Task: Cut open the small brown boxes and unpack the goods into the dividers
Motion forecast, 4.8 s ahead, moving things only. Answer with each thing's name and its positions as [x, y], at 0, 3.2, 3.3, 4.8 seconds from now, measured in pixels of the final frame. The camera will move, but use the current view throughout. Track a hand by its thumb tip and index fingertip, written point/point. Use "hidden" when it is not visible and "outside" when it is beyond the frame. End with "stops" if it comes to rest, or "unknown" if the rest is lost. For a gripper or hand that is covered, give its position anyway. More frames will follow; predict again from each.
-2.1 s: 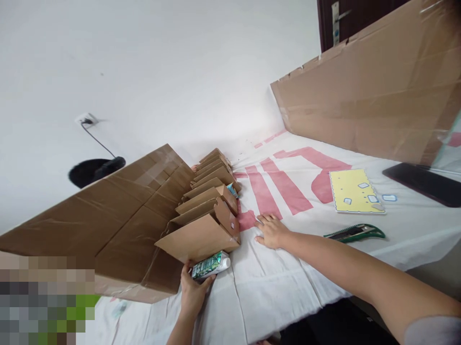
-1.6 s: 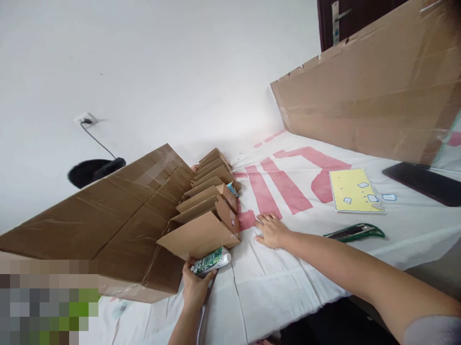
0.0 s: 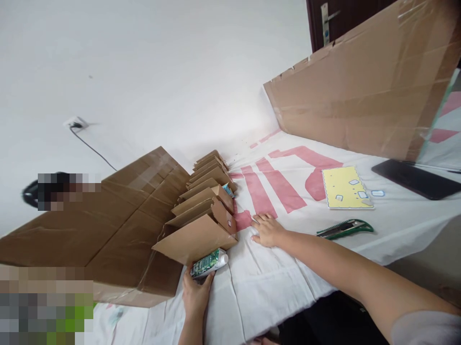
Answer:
small blue-edged label: hidden [289, 195] [268, 199] [224, 201]
right hand: [251, 238]/[250, 223] [288, 197]/[288, 195] [269, 199]/[268, 197] [229, 208]/[225, 208]

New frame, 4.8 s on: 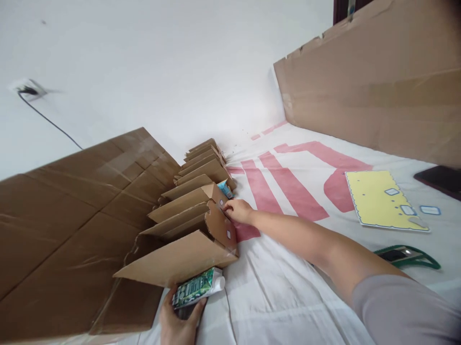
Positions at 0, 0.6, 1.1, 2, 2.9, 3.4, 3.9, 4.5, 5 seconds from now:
small brown taped box: hidden hidden outside outside outside outside outside [220, 330] [221, 339]
small blue-edged label: hidden hidden outside outside outside outside [231, 338] [274, 312] [284, 327]
left hand: [199, 293]/[176, 285] [205, 294]/[179, 283] [205, 294]/[180, 282] [207, 293]/[181, 281] [208, 305]/[183, 288] outside outside outside/[188, 308] outside/[192, 310]
right hand: [228, 211]/[223, 211] [262, 257]/[255, 239] [262, 257]/[257, 240] [263, 257]/[258, 240] [263, 257]/[257, 241] [262, 257]/[257, 240] [262, 258]/[257, 241] [281, 309]/[275, 298] outside/[281, 313]

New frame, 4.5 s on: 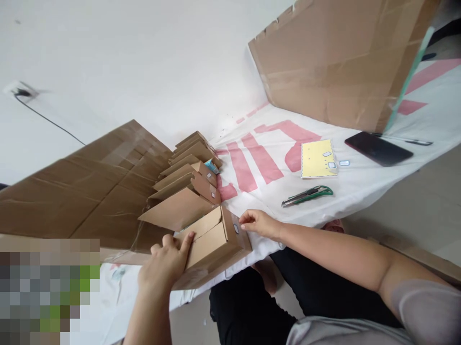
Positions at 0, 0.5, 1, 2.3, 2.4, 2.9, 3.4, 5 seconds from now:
left hand: [185, 248]/[186, 233] [184, 244]/[187, 231] [183, 246]/[188, 232] [184, 246]/[182, 237] [184, 247]/[181, 237] [184, 244]/[179, 239] [185, 244]/[181, 235] [187, 237]/[180, 235]
right hand: [240, 226]/[238, 222] [233, 234]/[237, 224] [234, 233]/[237, 225] [237, 228]/[236, 225] [237, 228]/[236, 225] [239, 225]/[237, 225] [240, 226]/[238, 224] [252, 231]/[249, 232]

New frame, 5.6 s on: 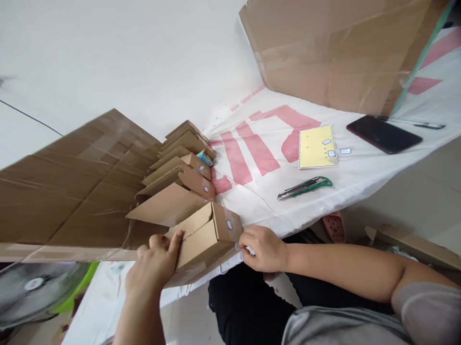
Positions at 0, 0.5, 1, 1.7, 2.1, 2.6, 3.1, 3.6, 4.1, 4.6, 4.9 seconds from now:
small brown taped box: [201, 242] [202, 243] [201, 243] [201, 243] [201, 243] [201, 243] [201, 243] [202, 244] [200, 243] [187, 252] [187, 252]
small blue-edged label: [238, 246] [230, 252] stops
small blue-edged label: [229, 224] [229, 224] [229, 224] [231, 225] [231, 225] [230, 225] [230, 224] [235, 223] [274, 195] [286, 225] [296, 250]
left hand: [175, 242]/[171, 234] [175, 243]/[169, 236] [176, 244]/[177, 231] [175, 243]/[173, 232] [176, 241]/[171, 233] [174, 245]/[175, 232] [175, 243]/[175, 230] [175, 243]/[175, 233] [176, 241]/[176, 231] [268, 275]/[269, 266] [298, 258]/[295, 249]
right hand: [246, 250]/[243, 252] [234, 259]/[233, 255] [226, 280]/[219, 258] [236, 232]/[226, 222] [235, 227]/[227, 225] [235, 228]/[228, 227] [234, 228]/[230, 229] [240, 221]/[237, 223] [279, 197]/[276, 199] [295, 233]/[296, 233] [300, 251]/[299, 255]

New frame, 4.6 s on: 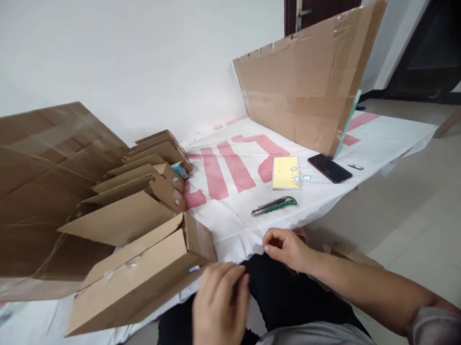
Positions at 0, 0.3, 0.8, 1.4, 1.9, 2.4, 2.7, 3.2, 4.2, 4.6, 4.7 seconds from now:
small brown taped box: [140, 273] [140, 273] [140, 273] [140, 273] [140, 273] [140, 273] [140, 273] [140, 273] [164, 271] stops
green utility knife: [274, 205] [274, 205] [274, 205] [274, 205] [274, 205] [274, 205] [274, 205] [274, 205] [176, 214] [99, 275] [109, 269]
small blue-edged label: [257, 239] [266, 262] [265, 263] [249, 270] [253, 272] [251, 268] [277, 174] hidden hidden hidden hidden
left hand: [238, 287]/[239, 278] [266, 269]/[264, 261] [253, 271]/[256, 274] [242, 273]/[246, 274] [245, 274]/[250, 277] [249, 279]/[253, 280] [252, 277]/[254, 275] [257, 277]/[258, 278] [77, 308]/[112, 270] [80, 306]/[110, 269] [85, 303]/[114, 267]
right hand: [265, 245]/[266, 245] [268, 263]/[267, 266] [271, 257]/[270, 260] [287, 185]/[284, 189] [269, 193]/[265, 195] [249, 265]/[248, 264] [273, 178]/[273, 178] [281, 178]/[284, 174] [177, 224]/[164, 215] [119, 270]/[101, 270] [122, 265]/[109, 266]

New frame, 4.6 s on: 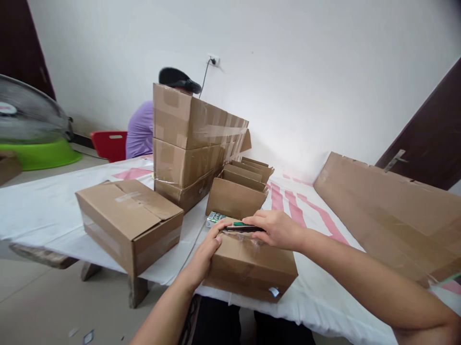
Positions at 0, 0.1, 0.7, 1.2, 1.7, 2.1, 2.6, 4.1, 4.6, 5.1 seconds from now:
small brown taped box: [249, 261] [248, 260] [249, 261] [249, 261] [251, 264] [251, 264] [250, 265] [267, 278] [274, 287] [285, 292]
green utility knife: [242, 227] [253, 230] [306, 245] [313, 278] [316, 280] [316, 280] [316, 280] [316, 280] hidden hidden
left hand: [219, 235]/[230, 225] [219, 235]/[230, 225] [220, 236]/[230, 224] [221, 234]/[224, 222] [222, 235]/[226, 222] [222, 234]/[225, 222] [221, 235]/[225, 221] [239, 274]/[229, 232] [256, 282]/[241, 258] [274, 293]/[266, 262]
right hand: [253, 235]/[243, 225] [260, 235]/[250, 227] [316, 253]/[305, 247] [319, 279]/[310, 271] [252, 241]/[249, 241] [242, 233]/[243, 236] [270, 241]/[260, 238] outside [361, 297]/[344, 299] [296, 289]/[293, 280]

